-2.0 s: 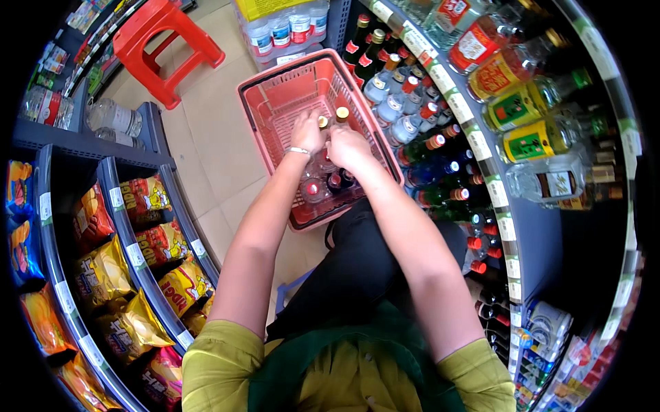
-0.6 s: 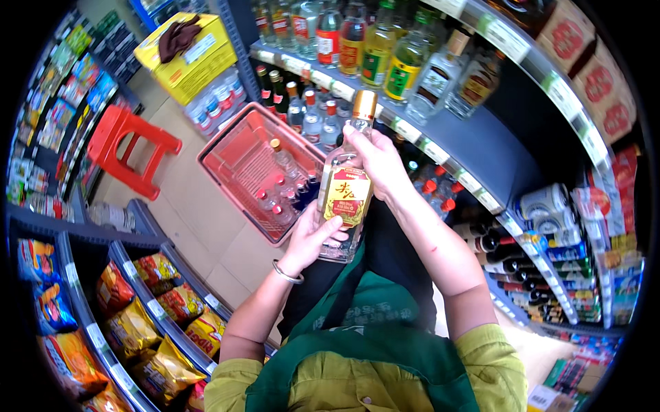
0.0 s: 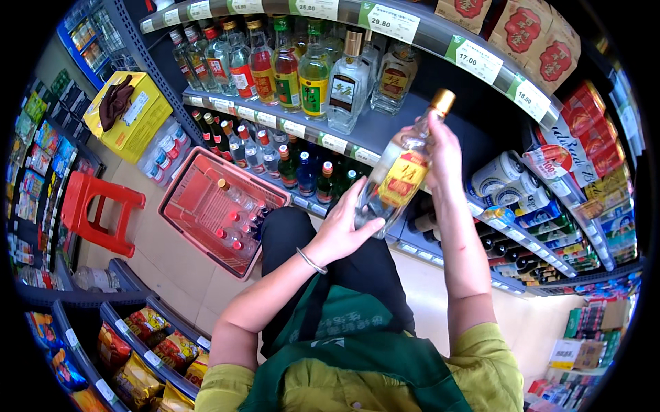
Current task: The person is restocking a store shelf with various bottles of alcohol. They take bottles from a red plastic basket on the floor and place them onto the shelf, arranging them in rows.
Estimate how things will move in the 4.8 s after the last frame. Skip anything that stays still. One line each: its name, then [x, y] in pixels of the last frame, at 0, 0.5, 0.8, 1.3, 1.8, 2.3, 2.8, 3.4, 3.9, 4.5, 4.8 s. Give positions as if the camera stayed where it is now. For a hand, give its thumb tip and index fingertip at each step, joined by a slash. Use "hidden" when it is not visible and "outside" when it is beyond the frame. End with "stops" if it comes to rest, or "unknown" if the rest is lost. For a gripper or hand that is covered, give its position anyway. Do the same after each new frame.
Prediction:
square gold-capped liquor bottle: [402, 173] [400, 104] [391, 99] [391, 94] stops
square gold-capped liquor bottle: [236, 196] [236, 196] [236, 196] [236, 196] [236, 196] [236, 196] [241, 199] [209, 173] [255, 198] [408, 135] [387, 114]
left hand: [380, 224]/[361, 181] [398, 193]/[388, 149] [398, 172]/[385, 139] [400, 158]/[385, 130] [398, 162]/[387, 133] [260, 177]/[256, 172] [236, 193]/[230, 184] [206, 164]/[196, 160] [257, 225]/[246, 200] [384, 208]/[368, 163] [383, 202]/[376, 160]
right hand: [434, 110]/[422, 122] [421, 53]/[423, 51] [393, 60]/[403, 56] [396, 54]/[408, 48] [392, 59]/[409, 49] [304, 145]/[308, 132] [243, 189]/[245, 184] [209, 185]/[208, 159] [259, 137]/[256, 145] [425, 119]/[437, 108] [395, 93]/[406, 86]

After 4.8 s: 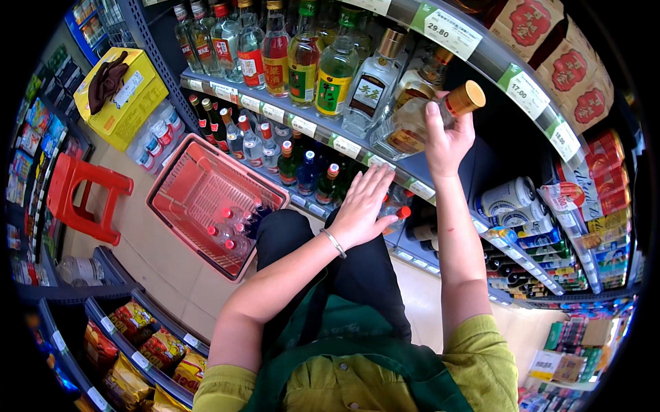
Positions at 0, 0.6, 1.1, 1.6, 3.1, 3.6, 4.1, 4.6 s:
square gold-capped liquor bottle: [415, 126] [405, 118] stops
round clear bottle with red cap and label: [220, 233] [220, 233] [220, 233] [220, 233] [219, 232] [211, 232] [175, 227] [318, 249]
right hand: [427, 105]/[438, 98] [415, 83]/[429, 77] [415, 79]/[431, 73] [440, 117]/[433, 107] [227, 237]/[230, 228] [235, 235]/[241, 228] [186, 256]/[182, 198] [341, 238]/[318, 216]

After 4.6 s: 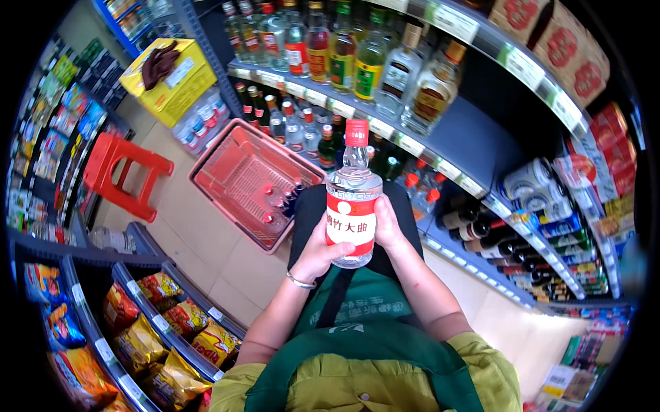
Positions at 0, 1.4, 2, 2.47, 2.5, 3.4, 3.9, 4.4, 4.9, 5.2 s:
round clear bottle with red cap and label: [352, 211] [470, 111] [467, 104] [463, 97] [469, 99] stops
round clear bottle with red cap and label: [273, 220] [273, 220] [273, 220] [274, 222] [274, 222] [276, 225] [235, 213] [293, 212] [398, 215] [450, 200]
left hand: [353, 243]/[347, 201] [459, 187]/[460, 151] [470, 163]/[461, 140] [464, 164]/[462, 142] [460, 168]/[460, 145] [279, 214]/[274, 211] [235, 204]/[228, 202] [283, 243]/[298, 219] [381, 243]/[385, 219] [431, 231]/[432, 199]
right hand: [372, 200]/[353, 185] [474, 93]/[478, 90] [472, 89]/[476, 83] [479, 93]/[493, 86] [482, 97]/[498, 90] [262, 221]/[267, 212] [235, 223]/[232, 202] [298, 161]/[289, 170] [415, 161]/[398, 168] [474, 156]/[458, 160]

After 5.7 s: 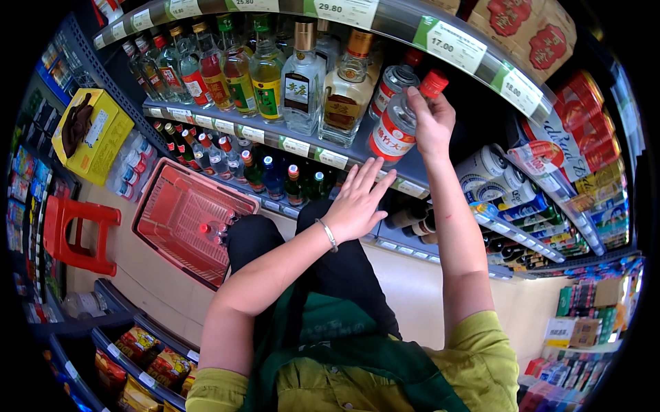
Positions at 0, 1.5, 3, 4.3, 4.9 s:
round clear bottle with red cap and label: [399, 126] [390, 103] stops
round clear bottle with red cap and label: [211, 232] [211, 232] [220, 231] [337, 249] [385, 194]
left hand: [384, 211]/[394, 170] [399, 162]/[388, 135] [216, 233]/[212, 227] [336, 281]/[335, 243] [384, 229]/[368, 183]
right hand: [410, 92]/[409, 91] [393, 74]/[400, 72] [211, 219]/[214, 219] [349, 245]/[355, 210] [402, 150]/[393, 147]

